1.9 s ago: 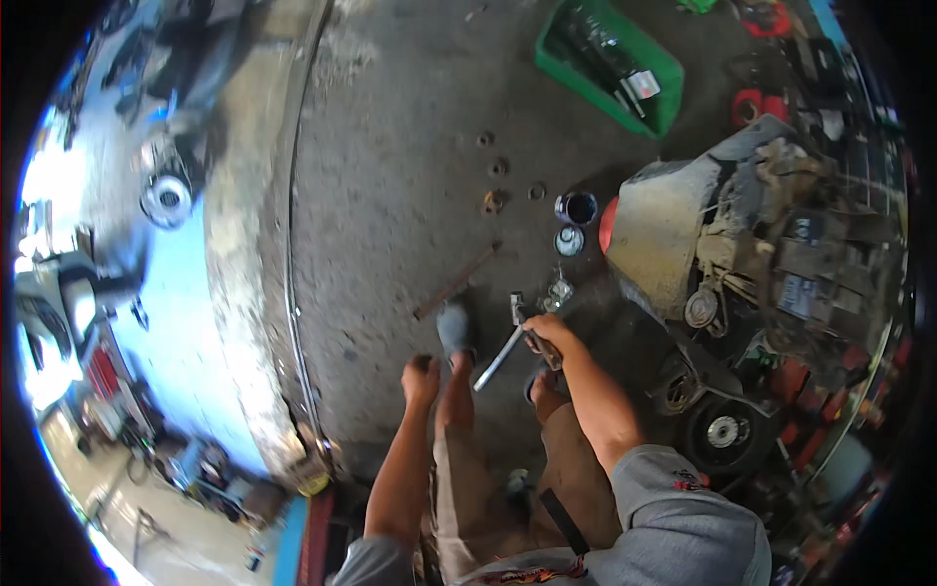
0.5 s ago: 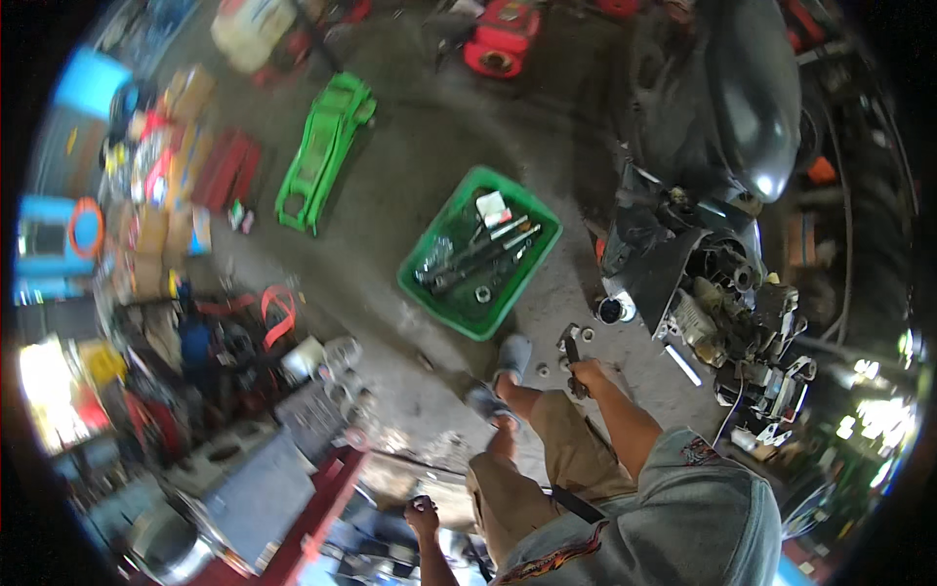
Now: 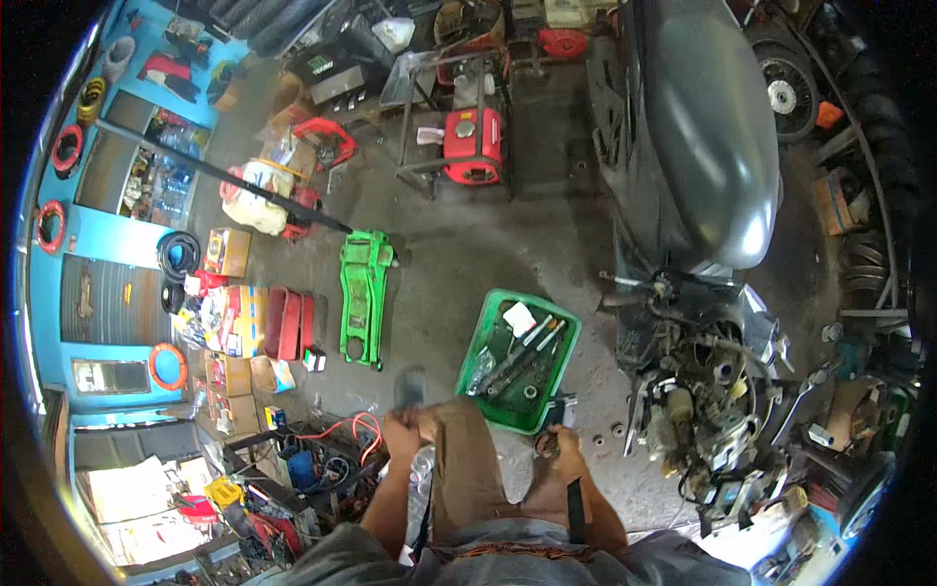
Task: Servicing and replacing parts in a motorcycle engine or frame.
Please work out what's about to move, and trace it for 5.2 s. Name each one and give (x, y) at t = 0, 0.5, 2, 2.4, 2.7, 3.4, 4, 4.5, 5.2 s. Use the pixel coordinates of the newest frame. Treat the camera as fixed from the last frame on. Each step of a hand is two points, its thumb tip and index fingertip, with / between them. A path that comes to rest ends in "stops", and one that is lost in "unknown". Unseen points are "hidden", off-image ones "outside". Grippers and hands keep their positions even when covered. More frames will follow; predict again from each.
steel hammer with dark handle: (561, 415) (520, 372) (531, 426) (552, 518) (540, 570) (803, 511) (883, 345) (838, 344) (790, 401)
metal bearing race ring: (581, 164) (581, 164) (632, 319) (763, 412) (751, 382) (754, 419) (752, 426) (751, 424) (743, 423)
left hand: (417, 415)/(404, 414) (536, 227)/(529, 225) (601, 311)/(618, 307) (752, 411)/(765, 388) (740, 387)/(748, 374) (737, 431)/(743, 404) (733, 439)/(747, 411) (733, 437)/(748, 402) (731, 417)/(731, 404)
right hand: (564, 436)/(560, 441) (498, 394)/(496, 397) (509, 444)/(509, 441) (522, 535)/(532, 531) (508, 580)/(508, 580) (771, 536)/(770, 537) (869, 376)/(871, 351) (840, 380)/(833, 363) (806, 424)/(799, 397)

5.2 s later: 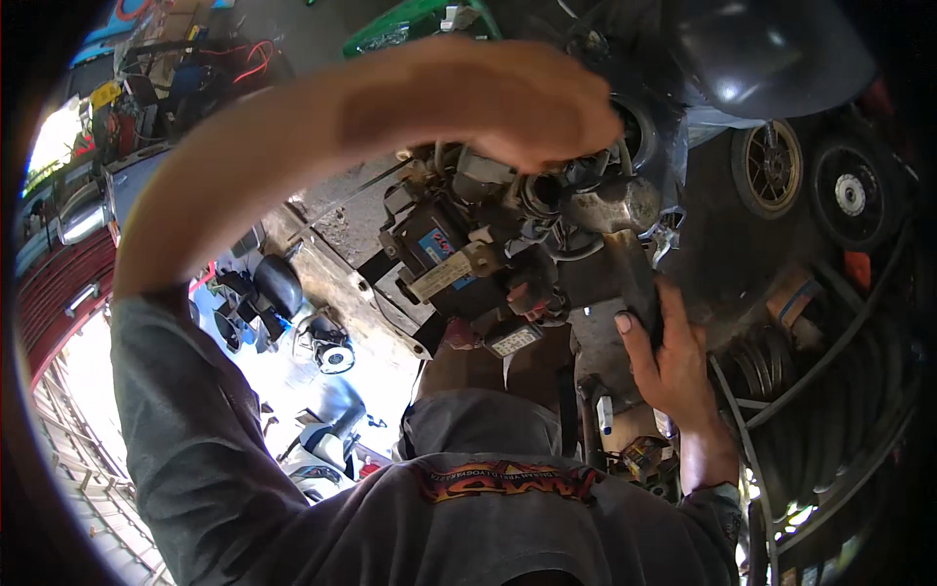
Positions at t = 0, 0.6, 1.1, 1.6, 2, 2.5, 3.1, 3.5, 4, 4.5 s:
steel hammer with dark handle: (630, 261) (622, 272) (685, 280) (763, 302) (642, 260) (720, 276) (607, 261) (605, 264) (603, 253) (605, 221)
left hand: (532, 158)/(547, 145) (548, 161)/(566, 155) (538, 169)/(559, 157) (543, 166)/(565, 160) (535, 167)/(556, 159) (537, 162)/(561, 156) (535, 167)/(557, 162) (532, 165)/(556, 156) (528, 260)/(507, 214) (546, 313)/(504, 242)
right hand: (623, 322)/(644, 279) (606, 334)/(634, 288) (619, 337)/(641, 299) (651, 332)/(658, 309) (613, 330)/(631, 302) (632, 325)/(647, 307) (613, 313)/(633, 297) (602, 321)/(633, 296) (605, 314)/(626, 285) (618, 278)/(635, 260)

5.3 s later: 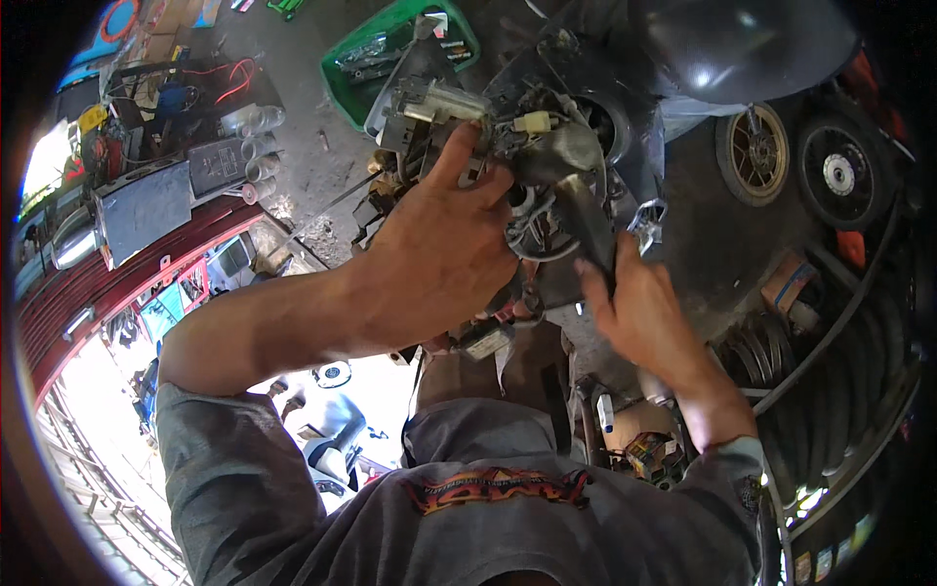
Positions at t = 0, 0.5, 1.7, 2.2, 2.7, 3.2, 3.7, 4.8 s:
steel hammer with dark handle: (581, 208) (578, 230) (598, 155) (554, 133) (552, 136) (584, 181) (650, 165) (609, 253)
left hand: (473, 272)/(468, 255) (470, 268)/(466, 255) (471, 274)/(482, 223) (536, 351)/(537, 285) (572, 276)/(544, 226) (561, 266)/(539, 230) (555, 270)/(531, 242) (502, 156)/(517, 159)
right hand: (589, 267)/(614, 250) (596, 301)/(620, 269) (577, 214)/(589, 194) (531, 192)/(543, 173) (552, 191)/(558, 169) (607, 238)/(617, 211) (617, 241)/(629, 216) (581, 312)/(607, 286)

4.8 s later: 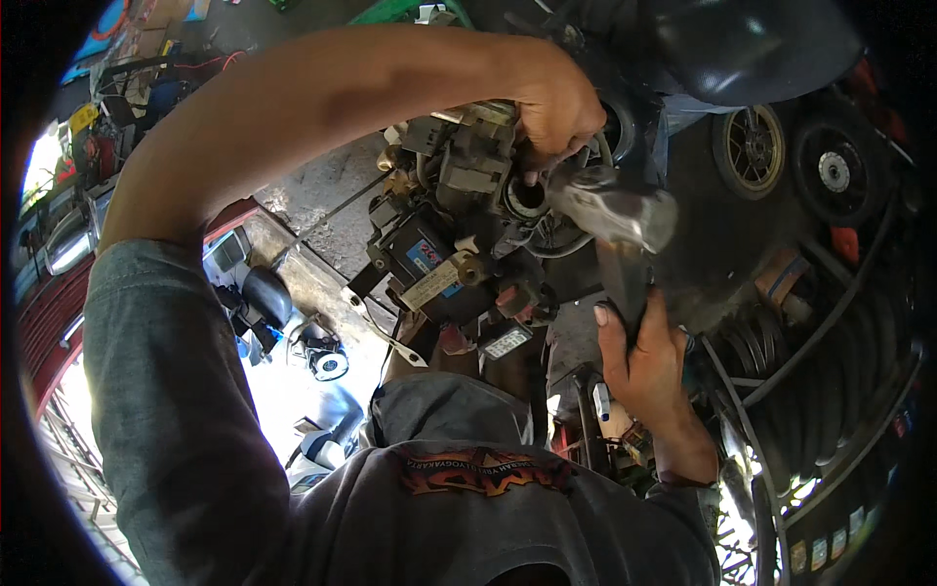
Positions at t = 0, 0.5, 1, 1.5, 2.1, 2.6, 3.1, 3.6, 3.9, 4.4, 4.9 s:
steel hammer with dark handle: (622, 256) (581, 265) (604, 253) (661, 263) (595, 252) (601, 235) (597, 211) (585, 218) (583, 230) (582, 242) (630, 247)
left hand: (520, 158)/(533, 161) (527, 155)/(536, 154) (516, 169)/(530, 159) (519, 168)/(543, 153) (522, 160)/(528, 152) (552, 320)/(531, 233) (540, 307)/(522, 257) (536, 323)/(526, 252) (531, 320)/(531, 293) (528, 333)/(535, 318) (523, 335)/(534, 320)
right hand: (596, 312)/(620, 287) (593, 317)/(621, 297) (600, 314)/(630, 288) (616, 307)/(647, 284) (591, 300)/(613, 284) (605, 296)/(620, 270) (608, 262)/(625, 245) (598, 275)/(612, 255) (597, 284)/(618, 265) (590, 306)/(615, 285) (611, 305)/(631, 286)

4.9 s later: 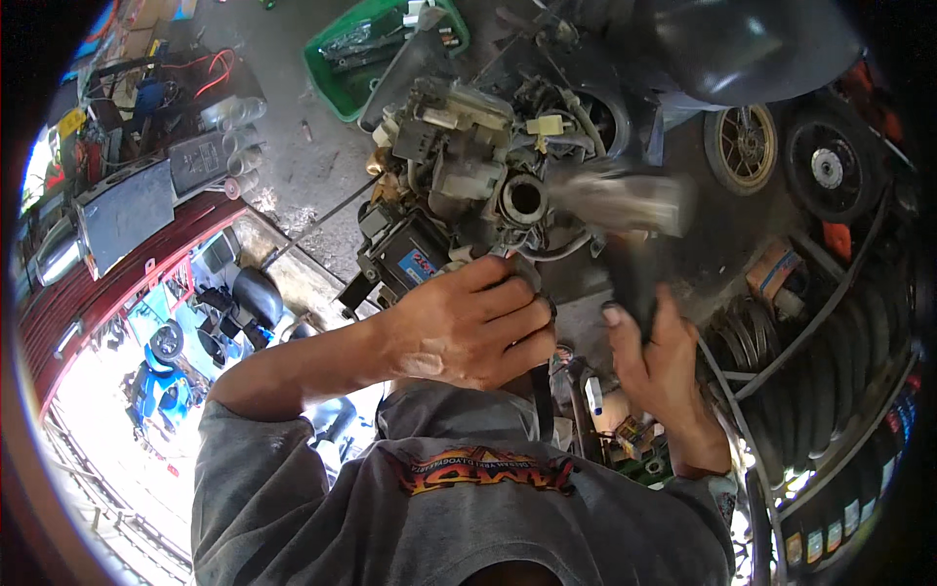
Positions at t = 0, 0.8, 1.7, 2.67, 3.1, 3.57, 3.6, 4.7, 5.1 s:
steel hammer with dark handle: (627, 252) (597, 220) (623, 244) (663, 296) (627, 356) (548, 367) (541, 366) (366, 376) (337, 360)
left hand: (519, 343)/(530, 329) (528, 344)/(530, 332) (541, 356)/(526, 335) outside (500, 6)/outside outside (306, 1)/outside (322, 206)/(358, 197) (531, 152)/(550, 181)
right hand: (607, 311)/(628, 290) (608, 263)/(627, 239) (608, 291)/(627, 275) (637, 313)/(634, 315) (607, 367)/(606, 365) (535, 380)/(534, 384) (528, 380)/(526, 384) (348, 382)/(346, 384) (318, 361)/(316, 364)

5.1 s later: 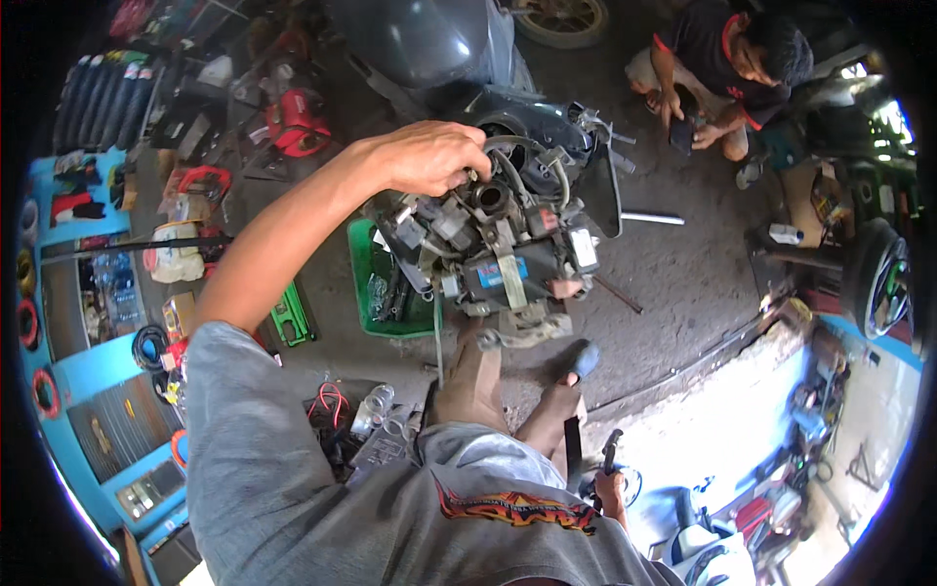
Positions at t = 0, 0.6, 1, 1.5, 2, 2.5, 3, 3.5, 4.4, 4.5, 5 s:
steel hammer with dark handle: (611, 457) (517, 444) (504, 450) (493, 455) (489, 447) (508, 441) (540, 426) (548, 416) (606, 431) (604, 431) (595, 430)
left hand: (455, 181)/(480, 176) (434, 180)/(459, 186) (456, 168)/(486, 172) (462, 163)/(487, 166) (460, 149)/(467, 143) (424, 116)/(431, 111) (374, 145)/(371, 141) (358, 206)/(375, 174) (473, 337)/(445, 269) unknown
right hand: (597, 473)/(599, 478) (496, 462)/(499, 466) (484, 460)/(485, 464) (474, 460)/(475, 465) (465, 450)/(467, 457) (485, 449)/(484, 457) (521, 447)/(522, 452) (536, 434)/(540, 441) (600, 452)/(607, 451) (598, 451)/(605, 450) (586, 449)/(594, 450)

